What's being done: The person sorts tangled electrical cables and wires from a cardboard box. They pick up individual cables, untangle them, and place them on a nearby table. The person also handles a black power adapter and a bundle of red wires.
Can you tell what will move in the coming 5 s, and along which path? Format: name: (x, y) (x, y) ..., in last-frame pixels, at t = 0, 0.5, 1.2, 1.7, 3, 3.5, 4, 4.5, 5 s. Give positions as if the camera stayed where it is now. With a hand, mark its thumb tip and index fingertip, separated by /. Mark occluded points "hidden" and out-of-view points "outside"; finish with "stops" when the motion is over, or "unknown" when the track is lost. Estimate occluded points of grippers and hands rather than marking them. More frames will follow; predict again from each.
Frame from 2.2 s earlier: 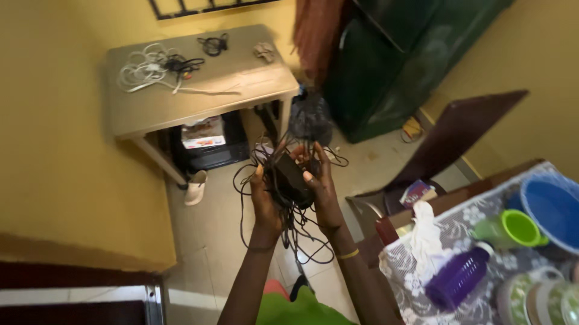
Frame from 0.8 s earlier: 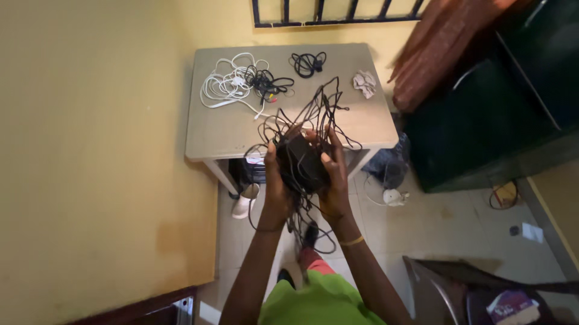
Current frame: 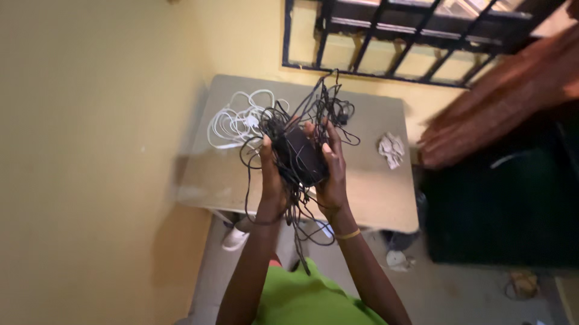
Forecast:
black power adapter with tangled cables: (301, 155) (278, 103) (283, 120) (284, 115) (319, 133) (319, 133) hidden hidden hidden
left hand: (264, 136)/(296, 119) (252, 70)/(272, 64) (257, 116)/(251, 100) (256, 96)/(264, 98) (377, 194)/(405, 208) outside outside outside outside
right hand: (327, 147)/(325, 122) (289, 86)/(295, 69) (306, 117)/(311, 113) (295, 108)/(292, 106) (446, 264)/(439, 247) outside outside outside outside

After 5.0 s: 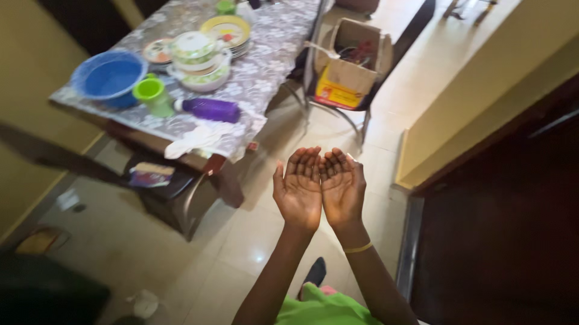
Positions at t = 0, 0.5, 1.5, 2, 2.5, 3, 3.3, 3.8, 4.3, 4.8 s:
left hand: (278, 163)/(302, 150) (360, 102)/(387, 92) outside outside outside outside outside outside outside outside
right hand: (352, 156)/(337, 152) (432, 111)/(417, 106) outside outside outside outside outside outside outside outside

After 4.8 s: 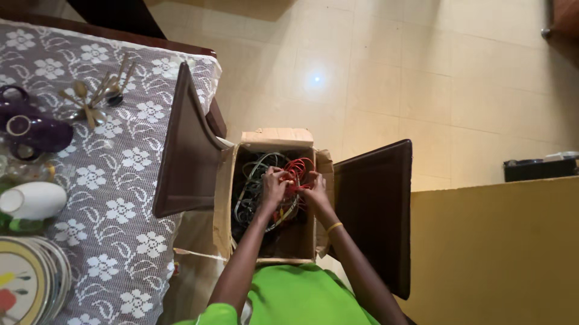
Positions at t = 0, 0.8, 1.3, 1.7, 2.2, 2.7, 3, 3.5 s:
bundle of red wires: (298, 173) (302, 154) (322, 148) (320, 152) (336, 143) (323, 146) stops
gray AV cable with colored plugs: hidden (277, 201) (271, 182) (277, 183) (271, 198) (277, 186) (273, 188) (268, 197)
left hand: (290, 180)/(290, 176) (291, 170)/(271, 146) (238, 180)/(238, 180) (292, 185)/(276, 176) (258, 210)/(255, 200) (275, 190)/(273, 175) (283, 189)/(275, 180) (248, 221)/(260, 197)
right hand: (296, 188)/(310, 171) (287, 169)/(290, 154) (317, 151)/(324, 144) (320, 153)/(325, 153) (340, 141)/(342, 142) (321, 143)/(326, 143) (323, 143)/(327, 144) (327, 139)/(332, 136)

